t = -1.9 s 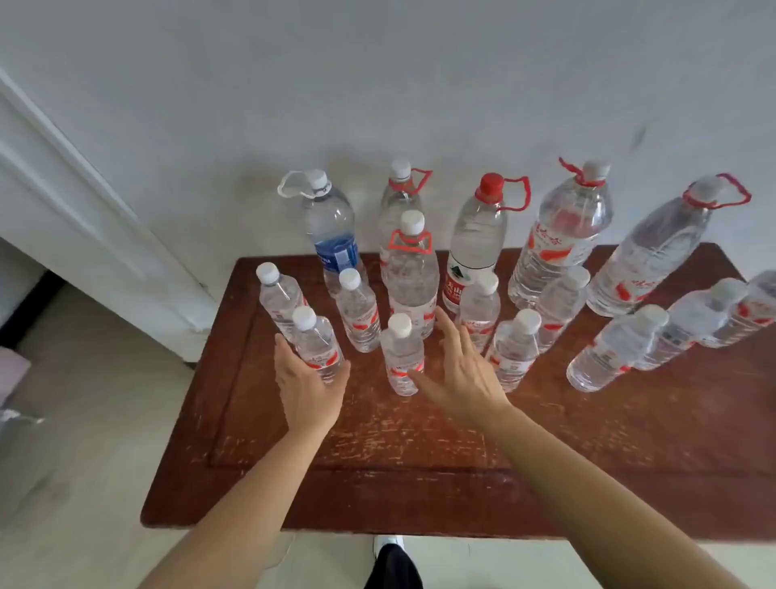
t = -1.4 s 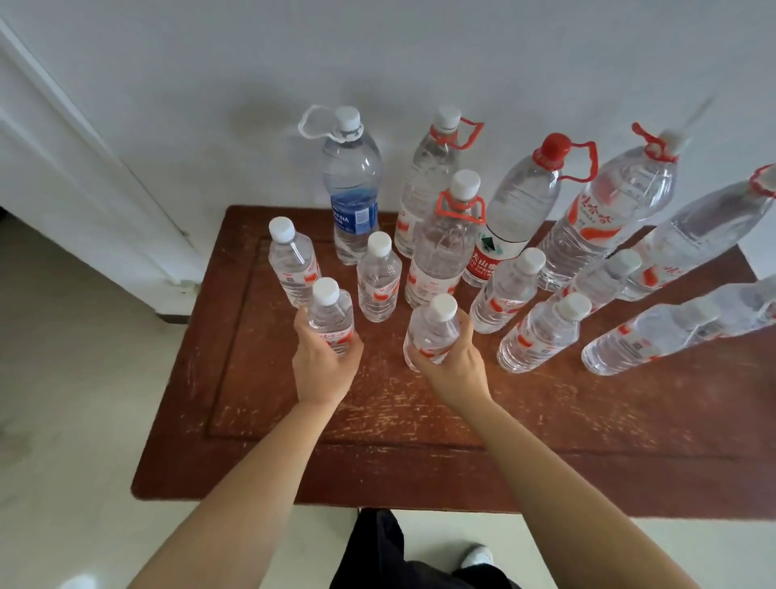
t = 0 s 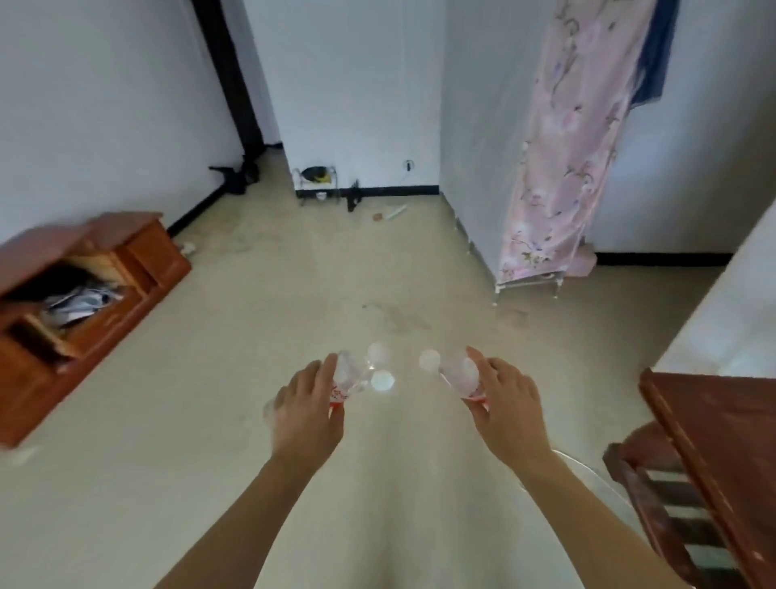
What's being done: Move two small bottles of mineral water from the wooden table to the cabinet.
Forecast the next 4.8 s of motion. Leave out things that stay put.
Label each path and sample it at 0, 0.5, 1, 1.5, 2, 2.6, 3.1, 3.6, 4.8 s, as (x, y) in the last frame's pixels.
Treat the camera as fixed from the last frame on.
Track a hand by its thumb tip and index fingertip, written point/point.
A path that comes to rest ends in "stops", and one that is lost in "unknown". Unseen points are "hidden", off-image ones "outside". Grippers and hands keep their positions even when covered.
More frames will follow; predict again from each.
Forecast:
small white-capped water bottle with red label: (336, 381) (62, 394) (7, 302) outside outside outside outside outside outside
small white-capped water bottle with red label: (466, 376) (229, 316) (150, 251) (78, 220) (34, 190) outside outside outside outside
left hand: (340, 417)/(335, 362) (74, 421)/(77, 373) (22, 318)/(9, 286) outside outside outside outside outside outside
right hand: (466, 405)/(472, 351) (240, 338)/(211, 304) (159, 271)/(130, 245) (91, 235)/(57, 215) (46, 203)/(19, 185) outside outside outside outside

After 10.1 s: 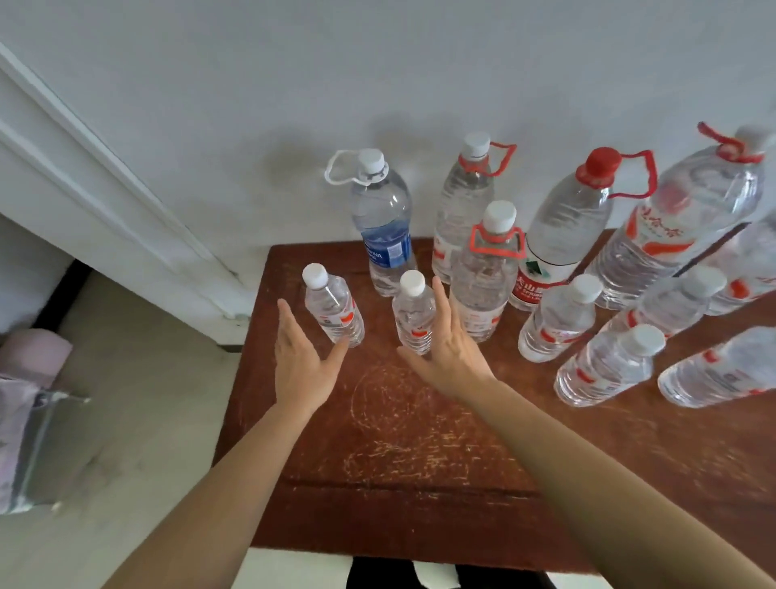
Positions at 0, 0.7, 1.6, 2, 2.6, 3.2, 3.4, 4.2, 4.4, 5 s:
small white-capped water bottle with red label: (333, 306) (316, 317) (186, 584) outside hidden hidden hidden hidden hidden hidden
small white-capped water bottle with red label: (415, 315) (406, 334) (343, 451) outside hidden hidden hidden hidden hidden hidden
left hand: (353, 336)/(285, 298) (337, 340)/(300, 306) outside outside unknown
right hand: (398, 346)/(436, 275) (385, 346)/(424, 320) (348, 487)/(364, 422) outside unknown

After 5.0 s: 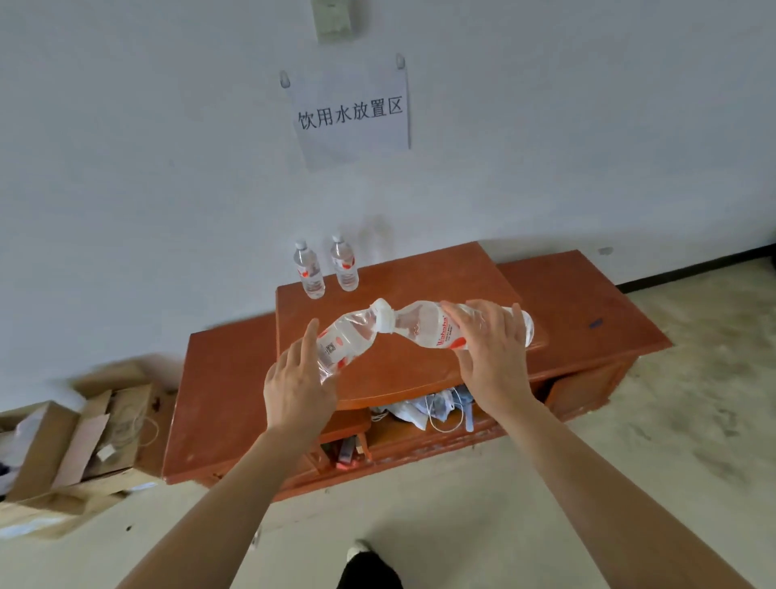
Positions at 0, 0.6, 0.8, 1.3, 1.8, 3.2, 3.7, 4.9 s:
small white-capped water bottle with red label: (339, 342) (349, 219) (365, 217) (385, 226) (384, 231) (369, 201) hidden hidden
small white-capped water bottle with red label: (452, 325) (420, 242) (423, 239) (416, 241) (413, 246) (403, 197) hidden hidden
left hand: (338, 374)/(310, 320) (359, 259)/(337, 231) (375, 254)/(352, 236) (390, 256)/(371, 248) (386, 260)/(365, 251) (157, 242)/(126, 240) unknown
right hand: (459, 351)/(449, 299) (420, 257)/(424, 220) (420, 248)/(434, 225) (410, 251)/(423, 237) (409, 257)/(422, 241) (240, 206)/(227, 186) outside unknown

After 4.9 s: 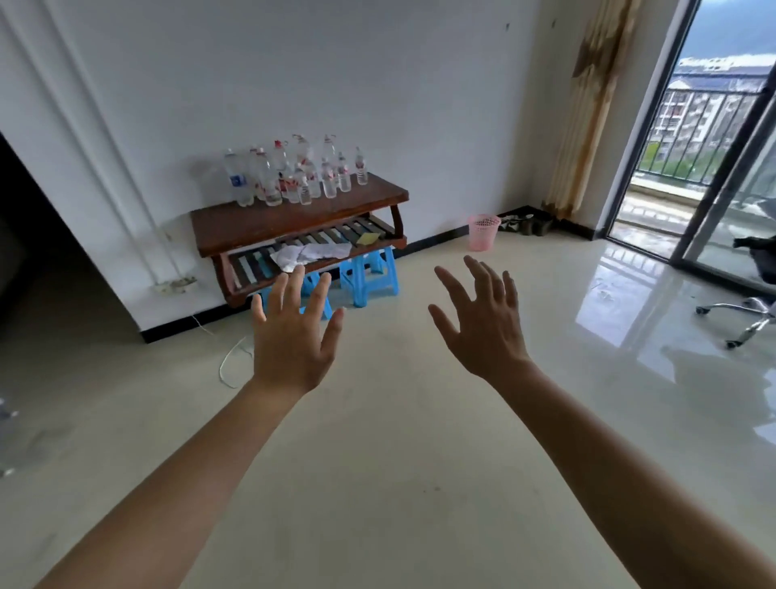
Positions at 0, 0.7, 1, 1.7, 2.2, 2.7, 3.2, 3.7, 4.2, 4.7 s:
small white-capped water bottle with red label: (329, 181) (329, 181) (329, 181) (329, 181) (329, 181) (329, 181) (326, 180) (325, 186) (322, 186) (294, 191)
small white-capped water bottle with red label: (344, 174) (344, 174) (344, 174) (344, 174) (344, 174) (344, 174) (343, 174) (348, 181) (342, 181) (301, 177)
left hand: (337, 308)/(321, 279) (321, 195)/(311, 188) (331, 173)/(321, 167) (314, 153)/(306, 151) (331, 163)/(318, 153) (335, 176)/(316, 171) (331, 179)/(318, 168) (331, 188)/(317, 172) (328, 182)/(313, 177) (304, 190)/(291, 182)
right hand: (437, 305)/(445, 268) (368, 198)/(371, 178) (367, 171)/(371, 159) (339, 157)/(340, 144) (348, 163)/(353, 150) (340, 173)/(348, 161) (341, 175)/(345, 164) (345, 183)/(352, 169) (344, 182)/(343, 171) (308, 179)/(300, 164)

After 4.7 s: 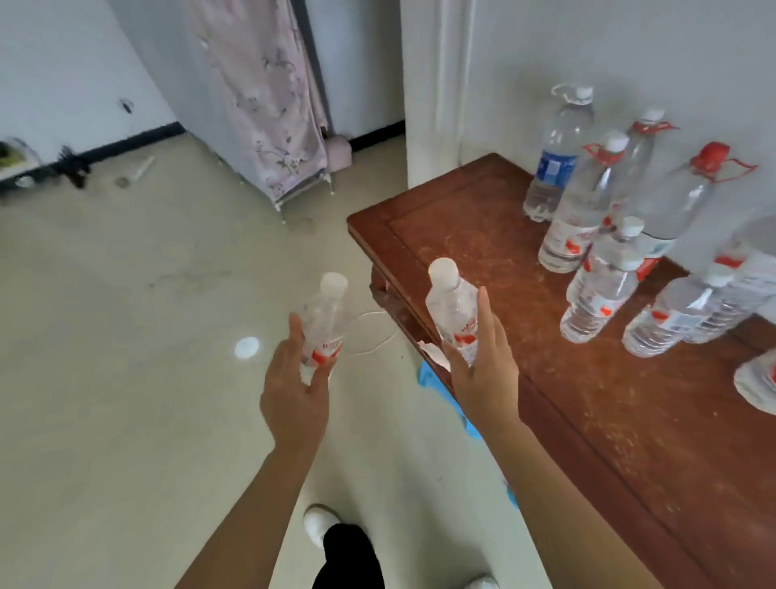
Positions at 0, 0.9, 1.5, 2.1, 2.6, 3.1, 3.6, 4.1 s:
small white-capped water bottle with red label: (323, 328) outside outside outside outside outside outside outside
small white-capped water bottle with red label: (456, 312) outside outside outside outside outside outside outside
left hand: (333, 355)/(292, 316) outside outside outside outside outside outside outside
right hand: (449, 338)/(484, 289) outside outside outside outside outside outside outside

